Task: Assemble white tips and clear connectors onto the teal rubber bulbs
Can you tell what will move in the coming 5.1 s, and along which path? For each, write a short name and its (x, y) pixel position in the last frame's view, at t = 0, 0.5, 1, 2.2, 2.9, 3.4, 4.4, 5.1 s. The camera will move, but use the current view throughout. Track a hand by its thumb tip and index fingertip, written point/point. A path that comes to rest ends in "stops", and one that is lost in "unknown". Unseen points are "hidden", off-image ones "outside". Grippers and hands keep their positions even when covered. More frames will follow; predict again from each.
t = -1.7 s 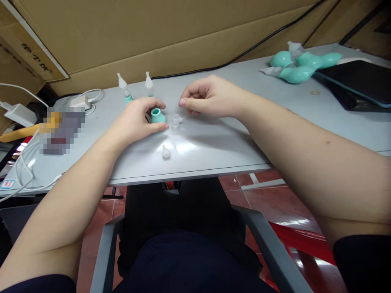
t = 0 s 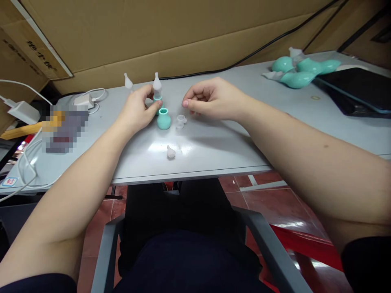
teal rubber bulb: (164, 120) (164, 120) hidden (180, 104) (180, 104) (180, 104) (180, 104) hidden
teal rubber bulb: (158, 102) (155, 99) (156, 102) (152, 111) (153, 114) (154, 115) (153, 112) (154, 106)
short white tip: (170, 152) (170, 152) (170, 152) (170, 152) (170, 153) (172, 148) (174, 136) (176, 110)
long white nozzle tip: (157, 82) (153, 80) (157, 83) (154, 77) (161, 84) (163, 87) (152, 89) (153, 87)
left hand: (156, 103)/(157, 99) (160, 97)/(157, 97) (156, 106)/(158, 101) (150, 96)/(153, 98) (153, 104)/(156, 104) (154, 107)/(156, 108) (154, 113)/(153, 96) (183, 99)/(171, 80)
right hand: (171, 110)/(184, 108) (173, 121)/(171, 118) unknown

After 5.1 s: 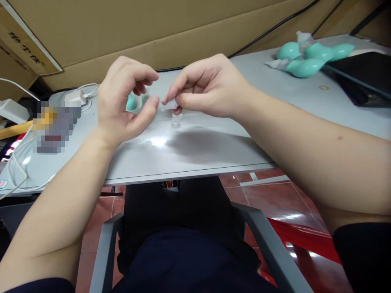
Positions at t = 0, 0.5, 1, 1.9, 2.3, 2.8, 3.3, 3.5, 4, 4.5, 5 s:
short white tip: (170, 104) (171, 100) (170, 99) (166, 90) (168, 94) (167, 93) (168, 94) (169, 95) (167, 96) (168, 99) (168, 102)
left hand: (177, 92)/(165, 72) (172, 102)/(170, 102) (170, 103)/(170, 104) (164, 103)/(168, 93) (165, 102)/(167, 96) (165, 105)/(169, 97) (167, 103)/(166, 96) (168, 107)/(168, 98) (169, 98)/(164, 98) (170, 102)/(167, 103) (166, 103)/(166, 103)
right hand: (170, 110)/(170, 104) (164, 109)/(176, 98) (168, 100)/(173, 95) (159, 88)/(169, 87) (151, 95)/(168, 91) (157, 91)/(171, 89) (156, 93)/(171, 90) (153, 93)/(172, 90) (151, 99)/(168, 95) (154, 98)/(168, 98) (159, 108)/(167, 100)

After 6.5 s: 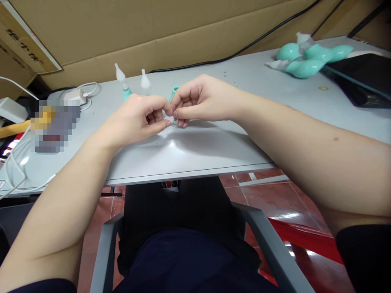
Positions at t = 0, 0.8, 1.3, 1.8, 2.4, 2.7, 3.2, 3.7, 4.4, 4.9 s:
short white tip: (169, 118) (169, 126) stops
left hand: (167, 125)/(166, 122) (164, 126)/(163, 130) (163, 129)/(164, 133) (162, 129)/(165, 133) (163, 130)/(165, 134) (164, 132)/(165, 133) (163, 134)/(161, 131) (163, 134)/(161, 131) (163, 136)/(165, 130) (163, 138)/(167, 130)
right hand: (163, 125)/(171, 117) (177, 132)/(178, 131) (182, 129)/(180, 134) (183, 129)/(181, 135) (182, 127)/(179, 135) (181, 127)/(178, 135) (180, 127)/(180, 134) (179, 128)/(181, 134) (177, 131)/(180, 134) (180, 131)/(182, 133)

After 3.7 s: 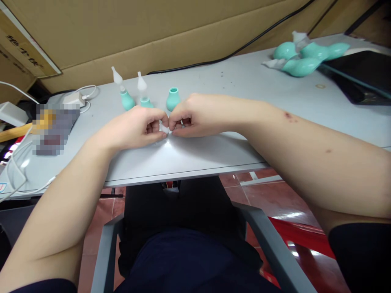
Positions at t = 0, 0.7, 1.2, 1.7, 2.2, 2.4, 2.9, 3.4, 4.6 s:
right hand: (176, 129)/(178, 135) (175, 132)/(178, 135) (178, 132)/(180, 134) (176, 133)/(179, 135) (177, 131)/(181, 134) (173, 130)/(178, 134) (176, 136)/(175, 139) (179, 133)/(175, 141) (185, 131)/(173, 136)

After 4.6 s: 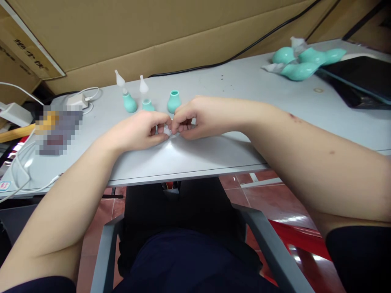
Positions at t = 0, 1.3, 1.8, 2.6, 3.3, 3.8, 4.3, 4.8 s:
long white nozzle tip: (144, 85) (144, 85) (144, 85) (144, 85) (147, 88) (135, 74) (156, 75) (164, 80)
clear plastic connector: (145, 96) (145, 96) (145, 96) (145, 96) (147, 98) (139, 86) (149, 87) (155, 94)
teal bulb with white tip: (126, 94) (126, 94) (126, 94) (133, 97) (157, 103) stops
left hand: (162, 136)/(164, 136) (150, 99)/(152, 109) (148, 69)/(129, 83) (157, 104)/(142, 88) (138, 121)/(149, 99) (155, 103)/(147, 99) (158, 99)/(152, 104) (163, 104)/(159, 111)
right hand: (185, 132)/(174, 137) (176, 111)/(173, 108) (173, 122)/(174, 121) (179, 115)/(174, 121) (178, 119)/(175, 123) (175, 119)/(175, 121) (131, 100)/(150, 92) (131, 100)/(156, 90)

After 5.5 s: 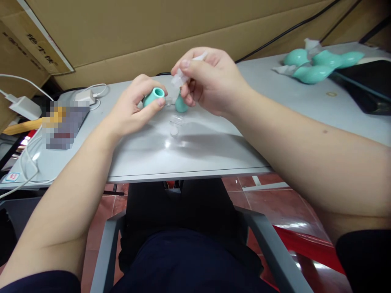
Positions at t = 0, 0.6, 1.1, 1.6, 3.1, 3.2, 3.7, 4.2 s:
teal rubber bulb: (154, 98) (156, 113) stops
long white nozzle tip: (195, 62) (176, 87) (177, 86) (170, 94) (161, 133) stops
clear plastic connector: (178, 80) (164, 100) (163, 95) (158, 97) (155, 86) (155, 87) (158, 84) (160, 86)
left hand: (169, 101)/(164, 101) (155, 114)/(159, 106) (154, 94)/(159, 88) (171, 106)/(169, 96) (158, 88)/(163, 78) (161, 88)/(163, 84) (164, 87)/(163, 76) (167, 86)/(168, 76)
right hand: (162, 78)/(176, 75) (155, 95)/(160, 97) (152, 98)/(173, 88) (146, 101)/(171, 95) (160, 137)/(161, 139) (160, 137)/(161, 140) (153, 115)/(158, 117) (146, 95)/(172, 92)

